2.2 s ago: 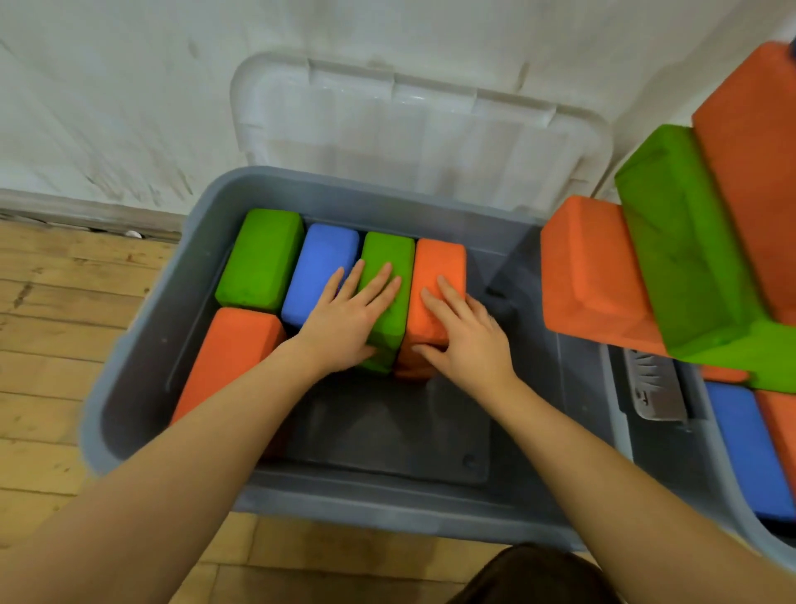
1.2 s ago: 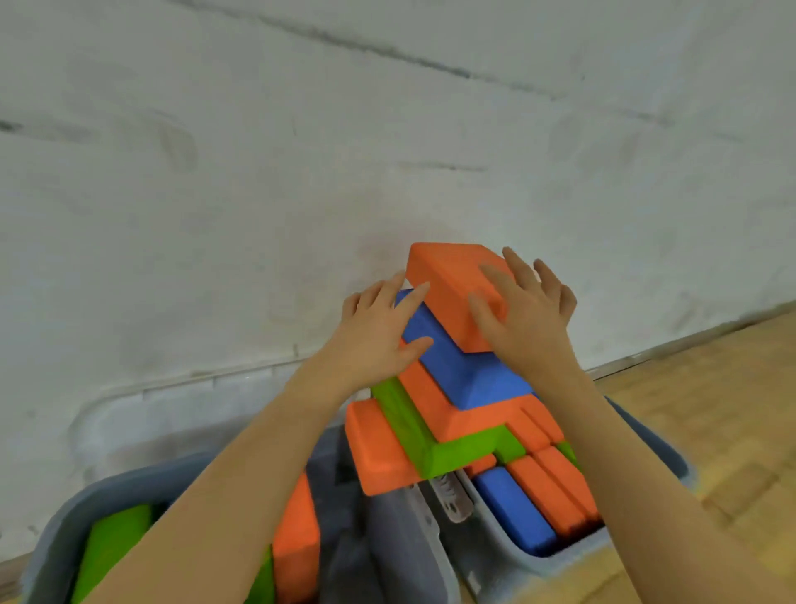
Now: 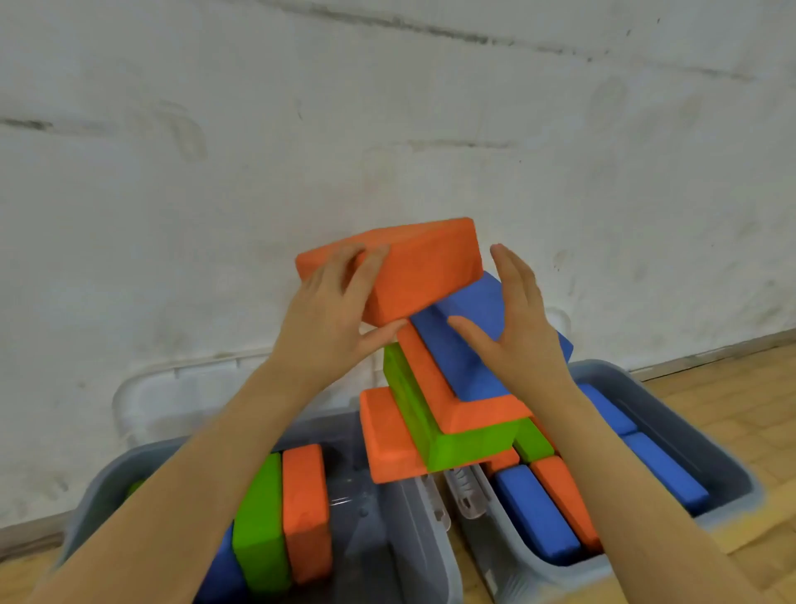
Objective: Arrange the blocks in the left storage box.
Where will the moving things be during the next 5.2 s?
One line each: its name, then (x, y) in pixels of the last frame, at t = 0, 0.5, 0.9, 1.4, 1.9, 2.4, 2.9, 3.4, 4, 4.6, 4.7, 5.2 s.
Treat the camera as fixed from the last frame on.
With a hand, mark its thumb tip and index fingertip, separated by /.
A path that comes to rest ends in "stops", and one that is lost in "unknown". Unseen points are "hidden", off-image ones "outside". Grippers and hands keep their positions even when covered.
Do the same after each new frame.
orange foam block: (398, 265) (362, 312) (271, 287) (140, 476) (155, 492) (174, 526) outside outside outside outside outside outside
blue foam block: (479, 336) (483, 328) (381, 316) (245, 488) (245, 487) (265, 506) (225, 587) (223, 594) outside outside outside outside
left hand: (402, 315)/(378, 244) (380, 346)/(337, 298) (284, 329)/(232, 287) (148, 463)/(123, 441) (184, 492)/(179, 432) (201, 478)/(192, 439) (145, 574)/(143, 520) outside outside/(178, 583) (203, 581)/(184, 542) (204, 581)/(185, 541) (245, 496)/(241, 461)
right hand: (456, 310)/(490, 250) (469, 401)/(456, 329) (347, 332)/(336, 283) (228, 429)/(238, 394) (219, 485)/(229, 414) (244, 476)/(260, 405) (212, 557)/(236, 484) (208, 584)/(235, 513) outside/(247, 558) (238, 567)/(248, 520) (239, 566)/(247, 521) (306, 461)/(305, 428)

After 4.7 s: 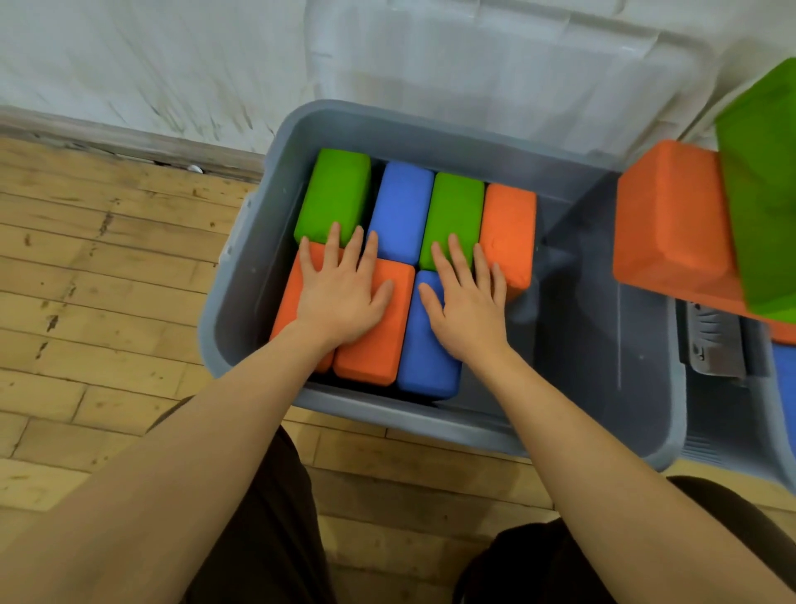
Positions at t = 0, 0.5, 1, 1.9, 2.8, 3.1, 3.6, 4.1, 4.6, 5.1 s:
blue foam block: (432, 336) (448, 332) stops
orange foam block: outside outside outside outside (683, 139) (675, 48) (418, 115) (388, 174) (446, 143) (561, 334)
green foam block: (761, 193) (761, 193) (761, 193) (761, 193) outside outside (577, 183) (559, 164) (600, 193) (713, 369)
left hand: (390, 280)/(371, 231) (509, 219)/(497, 163) outside outside (756, 187)/(754, 83) (715, 81)/outside (429, 148)/(383, 84) (448, 141)/(428, 57) (500, 163)/(504, 80) (630, 320)/(561, 236)
right hand: (424, 283)/(437, 242) (646, 210)/(659, 148) outside outside (746, 300)/outside outside (569, 115)/(630, 37) (534, 179)/(594, 34) (595, 182)/(692, 46) (722, 344)/(793, 240)

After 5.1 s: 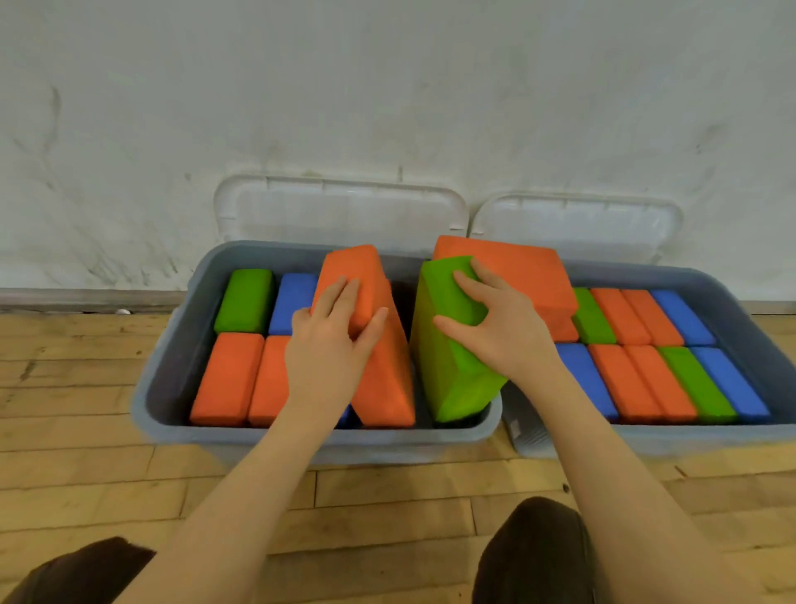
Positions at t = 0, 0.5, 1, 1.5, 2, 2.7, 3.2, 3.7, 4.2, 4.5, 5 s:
orange foam block: (367, 334) (385, 342) (381, 367) (377, 382) stops
green foam block: (456, 339) (447, 359) (435, 366) (419, 383) stops
orange foam block: (512, 276) (512, 276) (512, 276) (512, 276) (512, 276) (499, 245) (433, 195) (414, 243) (431, 240) (428, 260) (416, 288)
left hand: (383, 311)/(355, 284) (419, 366)/(396, 329) (391, 391)/(383, 372) (382, 393)/(384, 373) (426, 325)/(419, 308) (461, 271)/(459, 236) (424, 237)/(428, 201) (419, 265)/(423, 232) (436, 254)/(427, 220) (424, 283)/(419, 255) (390, 304)/(390, 288)
right hand: (436, 317)/(454, 266) (429, 341)/(445, 299) (416, 363)/(429, 325) (405, 387)/(411, 351) (470, 315)/(473, 290) (482, 285)/(495, 260) (430, 262)/(452, 215) (427, 292)/(439, 256) (436, 281)/(462, 233) (431, 299)/(452, 255) (419, 305)/(431, 293)

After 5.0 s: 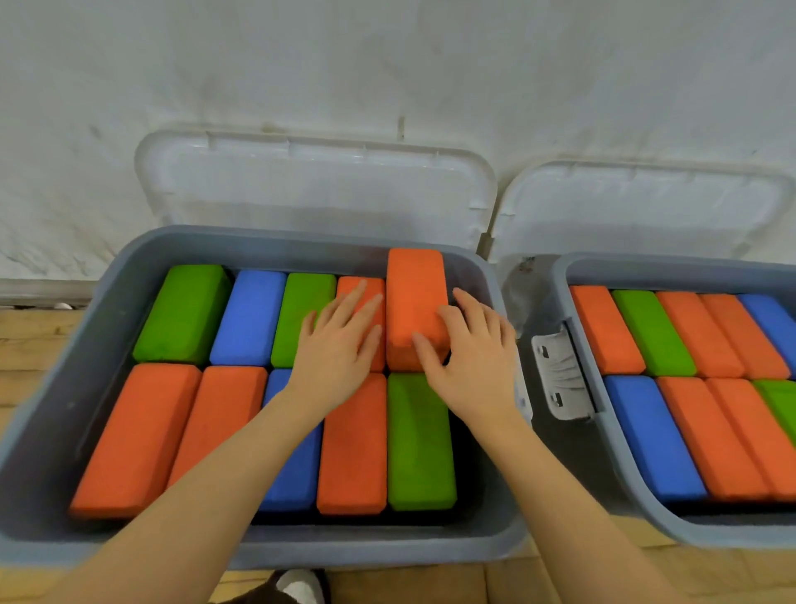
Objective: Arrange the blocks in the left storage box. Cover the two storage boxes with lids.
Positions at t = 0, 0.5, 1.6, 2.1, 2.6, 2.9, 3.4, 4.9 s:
orange foam block: (417, 305) (413, 315) (406, 323) stops
white plastic lid: (317, 187) (317, 187) (317, 187) (317, 187) (317, 187) (317, 187) (317, 187) (300, 112)
left hand: (380, 326)/(382, 297) (371, 347)/(366, 323) (374, 341)/(368, 303) (213, 360)/(180, 323) (212, 357)/(191, 314) (217, 362)/(204, 332) (212, 302)/(212, 287) (201, 7)/outside
right hand: (421, 330)/(440, 307) (388, 335)/(402, 292) (386, 330)/(394, 294) (255, 349)/(255, 308) (247, 358)/(254, 331) (250, 356)/(255, 332) (263, 290)/(272, 268) (353, 30)/outside

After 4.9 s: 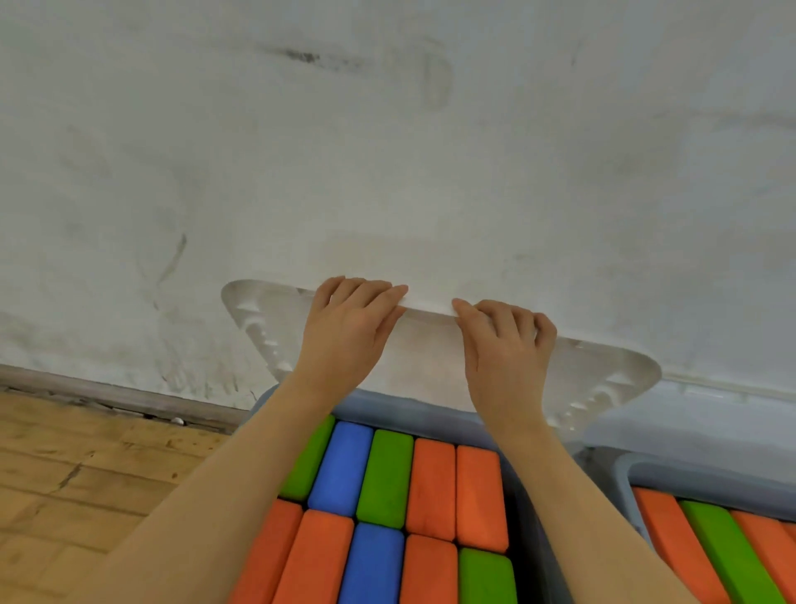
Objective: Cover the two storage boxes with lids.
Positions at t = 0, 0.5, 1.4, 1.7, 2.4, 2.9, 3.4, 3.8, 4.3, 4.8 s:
white plastic lid: (435, 355) (421, 455) (387, 553) (375, 554) stops
left hand: (395, 302)/(396, 290) (375, 480)/(373, 449) outside outside outside/(528, 557) outside/(534, 557) outside/(532, 559) outside/(536, 562) (392, 561)/(390, 507) (202, 500)/(202, 466)
right hand: (474, 315)/(463, 300) (439, 497)/(439, 465) outside outside/(480, 586) (582, 597)/(597, 555) (582, 595)/(595, 545) (569, 597)/(597, 561) (576, 594)/(585, 552) (472, 568)/(472, 528) (246, 506)/(269, 468)

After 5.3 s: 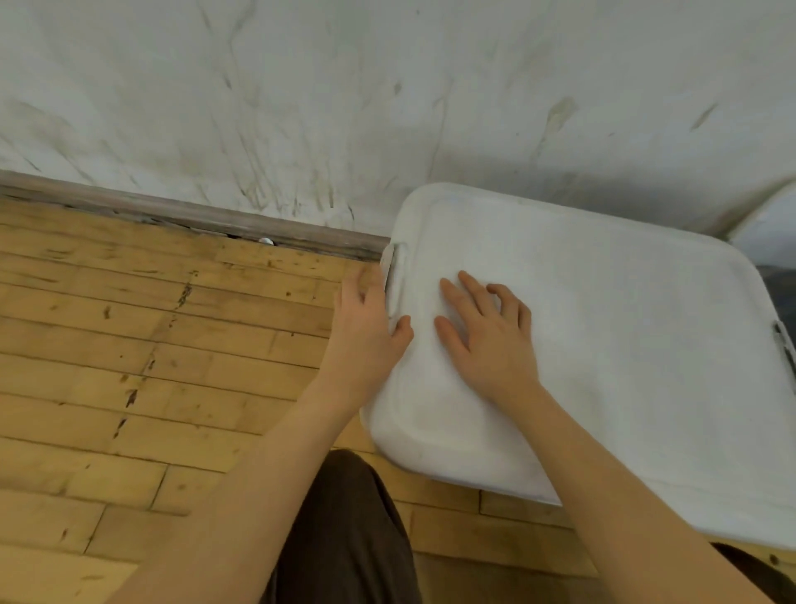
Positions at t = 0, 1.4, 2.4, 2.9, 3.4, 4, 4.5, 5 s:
white plastic lid: (769, 230) (769, 230) (747, 221) outside outside outside outside outside
left hand: (406, 319)/(378, 264) outside outside outside outside outside outside outside
right hand: (442, 319)/(447, 284) outside outside outside outside outside outside outside

